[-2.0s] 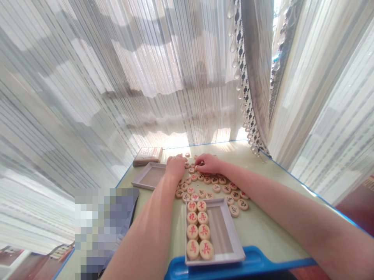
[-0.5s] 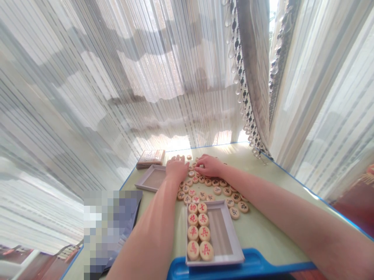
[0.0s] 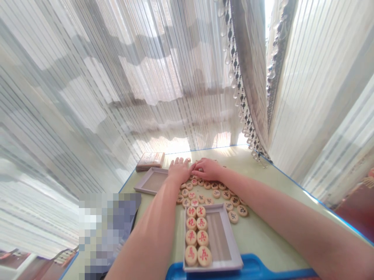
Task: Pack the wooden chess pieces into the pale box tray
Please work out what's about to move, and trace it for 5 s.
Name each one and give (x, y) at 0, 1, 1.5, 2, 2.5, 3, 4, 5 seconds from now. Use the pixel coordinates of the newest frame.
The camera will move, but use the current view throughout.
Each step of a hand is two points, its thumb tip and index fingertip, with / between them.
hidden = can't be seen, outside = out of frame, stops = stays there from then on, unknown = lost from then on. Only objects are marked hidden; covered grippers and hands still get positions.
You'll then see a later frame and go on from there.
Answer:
pale box tray: (212, 237) (212, 237) (212, 237) (212, 237) (212, 237) (212, 237) (212, 237) (210, 226)
left hand: (194, 165)/(188, 158) (185, 166)/(191, 162) (189, 166)/(193, 166) (188, 166)/(194, 163) (192, 165)/(195, 159) (202, 169)/(202, 170) (193, 178)/(188, 188) (194, 188)/(185, 201)
right hand: (193, 172)/(197, 175) (202, 152)/(200, 155) (198, 156)/(197, 158) (202, 163)/(196, 163) (221, 177)/(216, 177) (219, 185)/(217, 184) (223, 209)/(216, 208) (213, 203)/(209, 203)

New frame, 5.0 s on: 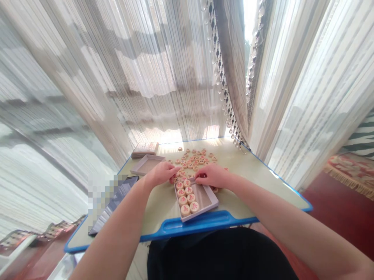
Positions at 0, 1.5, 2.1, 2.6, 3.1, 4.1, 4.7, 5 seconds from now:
left hand: (183, 169)/(176, 180) (182, 163)/(178, 172) (181, 163)/(178, 173) (180, 163)/(176, 174) (180, 164)/(175, 173) (180, 164)/(175, 173) (181, 163)/(175, 173) (182, 161)/(179, 169)
right hand: (199, 181)/(196, 181) (206, 185)/(203, 183) (204, 179)/(204, 181) (204, 186)/(204, 185) (206, 182)/(205, 182) (206, 179)/(204, 179) (206, 172)/(206, 175) (210, 165)/(209, 168)

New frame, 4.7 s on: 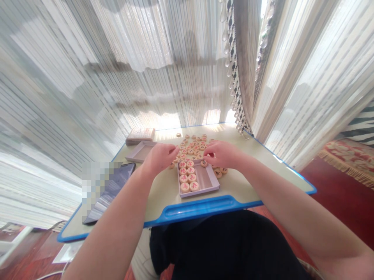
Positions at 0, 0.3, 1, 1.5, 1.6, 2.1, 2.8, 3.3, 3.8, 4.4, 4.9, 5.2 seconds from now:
left hand: (180, 149)/(173, 159) (180, 146)/(178, 155) (164, 154)/(164, 152) (163, 152)/(163, 152) (163, 152)/(161, 150) (165, 154)/(163, 151) (170, 157)/(167, 154) (172, 159)/(170, 157) (172, 159)/(169, 154) (172, 160)/(171, 157) (173, 157)/(174, 164) (174, 156)/(174, 167)
right hand: (207, 157)/(207, 161) (211, 151)/(209, 153) (218, 162)/(218, 161) (221, 156)/(220, 153) (226, 151)/(223, 146) (208, 169)/(205, 170) (208, 180)/(203, 178) (206, 180)/(203, 177) (206, 178)/(203, 172) (207, 174)/(205, 172) (208, 173)/(205, 171) (210, 171)/(206, 171)

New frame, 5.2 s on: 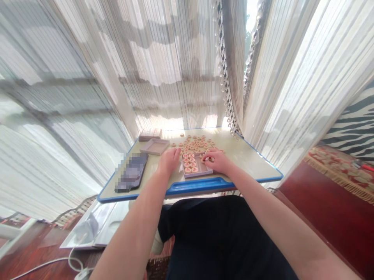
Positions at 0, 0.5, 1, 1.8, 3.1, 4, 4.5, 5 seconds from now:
left hand: (179, 148)/(178, 158) (177, 147)/(179, 158) (178, 148)/(180, 157) (179, 149)/(180, 157) (180, 145)/(181, 147) (184, 143)/(184, 148) (187, 142)/(188, 149) (189, 142)/(189, 149)
right hand: (206, 162)/(203, 161) (205, 162)/(203, 161) (205, 161)/(204, 161) (218, 148)/(217, 148) (203, 147)/(201, 148) (203, 145)/(202, 142) (204, 143)/(203, 143) (203, 146)/(201, 148)

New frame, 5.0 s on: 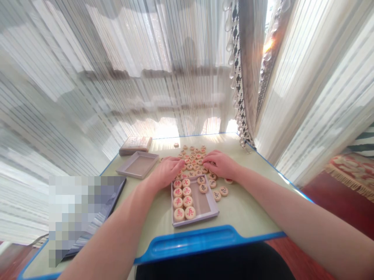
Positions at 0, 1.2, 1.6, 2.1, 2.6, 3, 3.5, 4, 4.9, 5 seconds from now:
round wooden chess piece with black character: hidden hidden (179, 165) (178, 166) (179, 164) (190, 163) (198, 168) (201, 175) (201, 178) (201, 180)
left hand: (184, 161)/(185, 167) (179, 163)/(178, 160) (176, 163)/(179, 158) (181, 166)/(180, 166) (180, 166)/(180, 164) (190, 165)/(189, 162) (198, 169)/(197, 167) (186, 170)/(191, 169) unknown
right hand: (205, 164)/(202, 166) (205, 166)/(202, 164) (205, 165)/(201, 158) (205, 166)/(201, 160) (205, 166)/(201, 162) (202, 166)/(198, 162) (200, 172)/(196, 167) (202, 179)/(200, 175) (205, 181)/(200, 180) (205, 181)/(201, 180)

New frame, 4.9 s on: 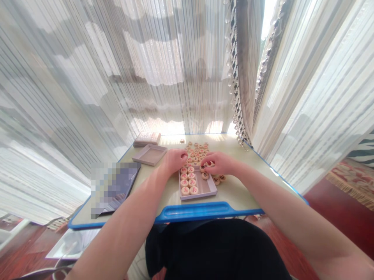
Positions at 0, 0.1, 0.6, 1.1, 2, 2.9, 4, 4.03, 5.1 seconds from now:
right hand: (206, 169)/(202, 168) (206, 169)/(202, 168) (208, 168)/(204, 167) (201, 174)/(199, 174) (203, 169)/(200, 170) (204, 176)/(200, 175) (212, 152)/(210, 151) (212, 151)/(210, 150) (215, 160)/(216, 162)

